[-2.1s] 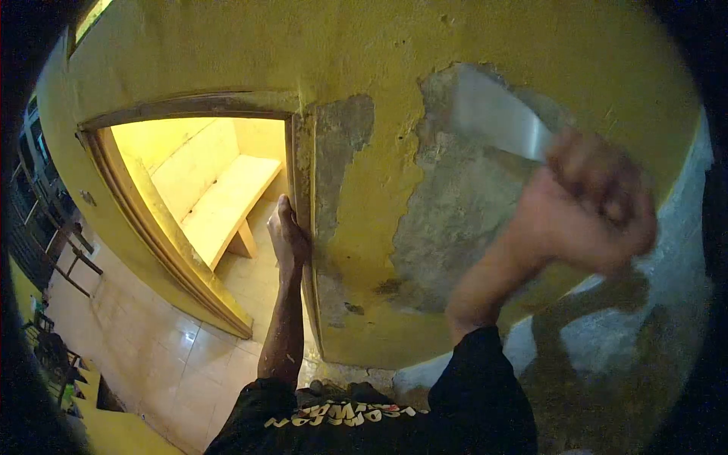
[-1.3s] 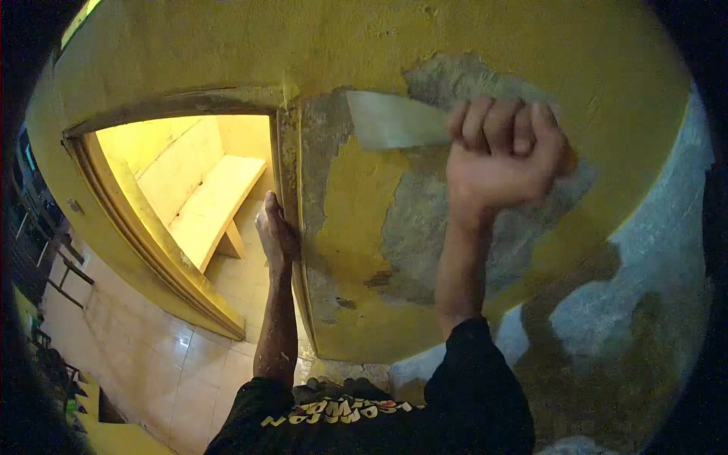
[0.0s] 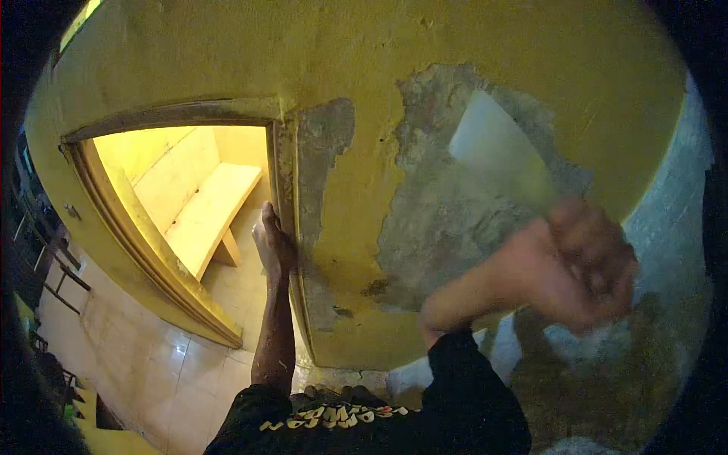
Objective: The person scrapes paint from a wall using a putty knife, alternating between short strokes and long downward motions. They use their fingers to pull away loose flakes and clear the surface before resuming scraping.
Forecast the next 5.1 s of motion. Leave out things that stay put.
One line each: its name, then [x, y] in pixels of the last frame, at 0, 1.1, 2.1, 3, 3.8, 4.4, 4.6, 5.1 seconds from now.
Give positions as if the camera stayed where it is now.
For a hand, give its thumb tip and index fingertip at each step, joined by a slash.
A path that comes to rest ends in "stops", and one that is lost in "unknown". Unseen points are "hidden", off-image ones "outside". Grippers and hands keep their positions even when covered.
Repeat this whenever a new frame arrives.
metal putty knife with yellow handle: [526, 180] [469, 287] [426, 231] [427, 245] [382, 250] [249, 173] [252, 152] [282, 114]
left hand: [265, 207]/[274, 227] [354, 298]/[355, 287] [417, 198]/[424, 211] [404, 208]/[413, 233] [381, 240]/[383, 236] [241, 171]/[236, 192] [246, 145]/[226, 185] [282, 108]/[258, 120]
right hand: [612, 218]/[575, 231] [549, 353]/[507, 343] [424, 266]/[416, 268] [427, 285]/[423, 278] [376, 291]/[375, 268] [398, 305]/[418, 284] [398, 300]/[442, 281] unknown

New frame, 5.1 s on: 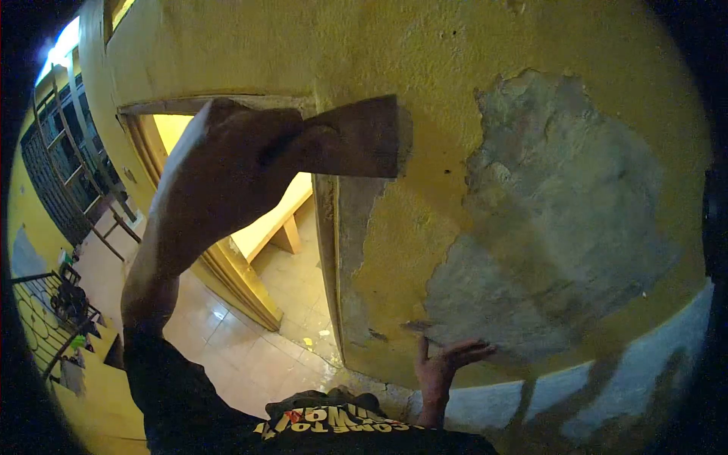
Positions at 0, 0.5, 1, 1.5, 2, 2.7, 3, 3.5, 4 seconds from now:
metal putty knife with yellow handle: [322, 141] [330, 136] [315, 143] [308, 141] [333, 145] [325, 158] [323, 152] [379, 121] [352, 127]
left hand: [318, 135]/[295, 144] [329, 132]/[305, 139] [318, 134]/[289, 152] [307, 142]/[301, 160] [336, 159]/[320, 184] [335, 168]/[324, 175] [330, 164]/[320, 172] [386, 139]/[357, 157] [358, 151]/[342, 169]

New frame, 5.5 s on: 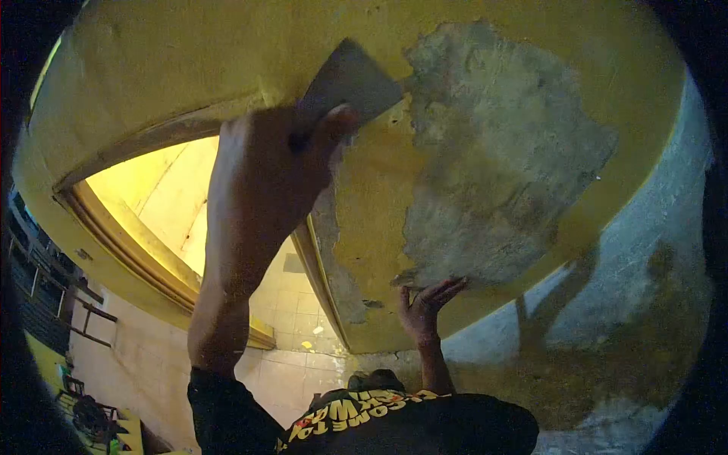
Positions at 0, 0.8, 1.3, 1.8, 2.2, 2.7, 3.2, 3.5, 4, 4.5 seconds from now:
metal putty knife with yellow handle: [328, 109] [299, 116] [327, 116] [343, 222] [394, 204] [401, 198] [404, 180] [412, 201] [434, 183] [436, 181]
left hand: [347, 119]/[312, 158] [312, 129]/[286, 161] [336, 125]/[316, 152] [335, 191]/[361, 220] [383, 158]/[401, 177] [383, 142]/[398, 178] [380, 117]/[383, 160] [390, 139]/[393, 178] [402, 109]/[404, 153] [403, 100]/[418, 130]
right hand: [400, 290]/[451, 279] [401, 288]/[450, 280] [402, 288]/[451, 280] [367, 285]/[368, 254] [409, 206]/[379, 213] [400, 235]/[409, 205] [404, 211]/[405, 187] [404, 218]/[404, 209] [427, 201]/[417, 212] [458, 211]/[420, 248]

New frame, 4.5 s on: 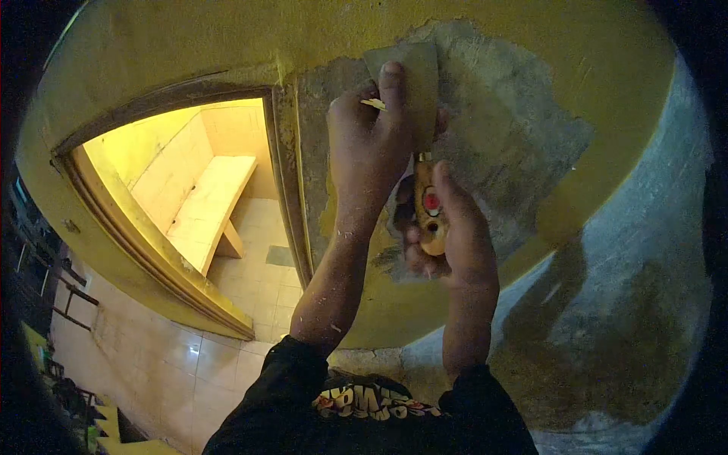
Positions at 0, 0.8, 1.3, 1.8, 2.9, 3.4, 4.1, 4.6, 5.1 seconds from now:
metal putty knife with yellow handle: [420, 134] [412, 143] [483, 251] [405, 212] [409, 305] [405, 243] [366, 145] [381, 147] [401, 141]
left hand: [396, 65]/[407, 97] [387, 83]/[403, 118] [319, 334]/[318, 345] [363, 272]/[363, 216] [328, 360]/[343, 356] [337, 305]/[348, 307] [358, 96]/[383, 128] [377, 83]/[402, 121] [403, 72]/[416, 119]
right hand: [439, 158]/[404, 195] [430, 166]/[400, 194] [476, 278]/[459, 287] [412, 249]/[389, 253] [381, 300]/[358, 319] [380, 265]/[382, 266] [364, 173]/[337, 193] [392, 152]/[365, 190] [414, 152]/[384, 190]

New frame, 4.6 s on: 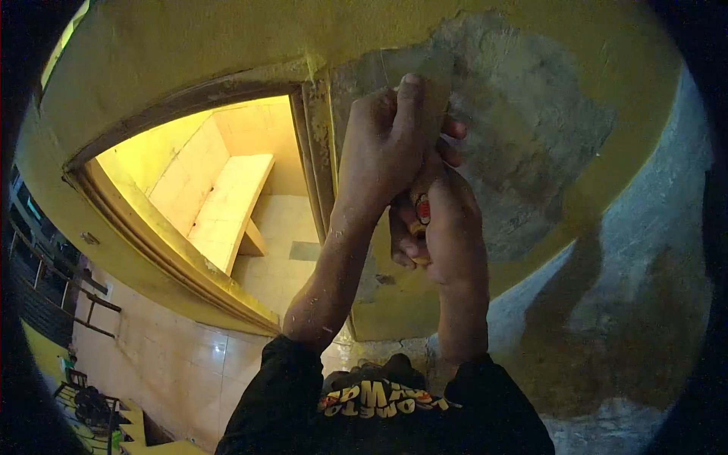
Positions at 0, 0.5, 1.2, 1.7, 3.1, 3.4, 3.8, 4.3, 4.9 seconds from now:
metal putty knife with yellow handle: [424, 142] [442, 136] [457, 134] [448, 145] hidden hidden hidden [385, 327] [421, 322]
left hand: [416, 77]/[440, 114] [442, 65]/[454, 112] [449, 62]/[466, 99] [436, 75]/[456, 115] [282, 393]/[281, 401] [284, 391]/[284, 399] [329, 385]/[324, 391] [314, 311]/[337, 318] [357, 328]/[379, 331]
right hand: [437, 148]/[411, 187] [456, 147]/[428, 186] [468, 147]/[442, 174] [462, 151]/[431, 180] [391, 439]/[385, 429] outside outside [368, 330]/[352, 317] [396, 329]/[382, 324]

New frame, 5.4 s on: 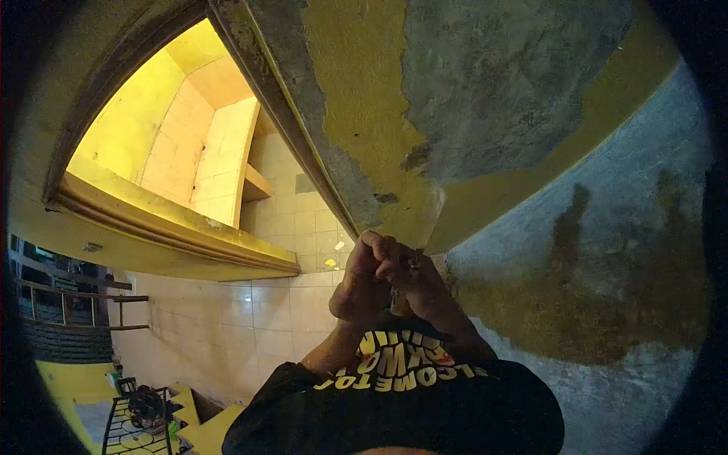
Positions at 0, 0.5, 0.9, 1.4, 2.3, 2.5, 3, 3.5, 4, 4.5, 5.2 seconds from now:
metal putty knife with yellow handle: [420, 239] [407, 243] [388, 267] [395, 262] [426, 153] outside hidden hidden hidden hidden hidden
left hand: [346, 282]/[381, 261] [303, 273]/[346, 255] [320, 300]/[357, 289] [357, 291]/[362, 292] [398, 182]/[399, 174] [389, 162]/[373, 141] [326, 173]/[303, 159] [324, 180]/[299, 166] stops
right hand: [382, 267]/[374, 265] [369, 276]/[356, 265] [348, 293]/[349, 286] [370, 290]/[352, 274] [554, 113]/[452, 105] unknown

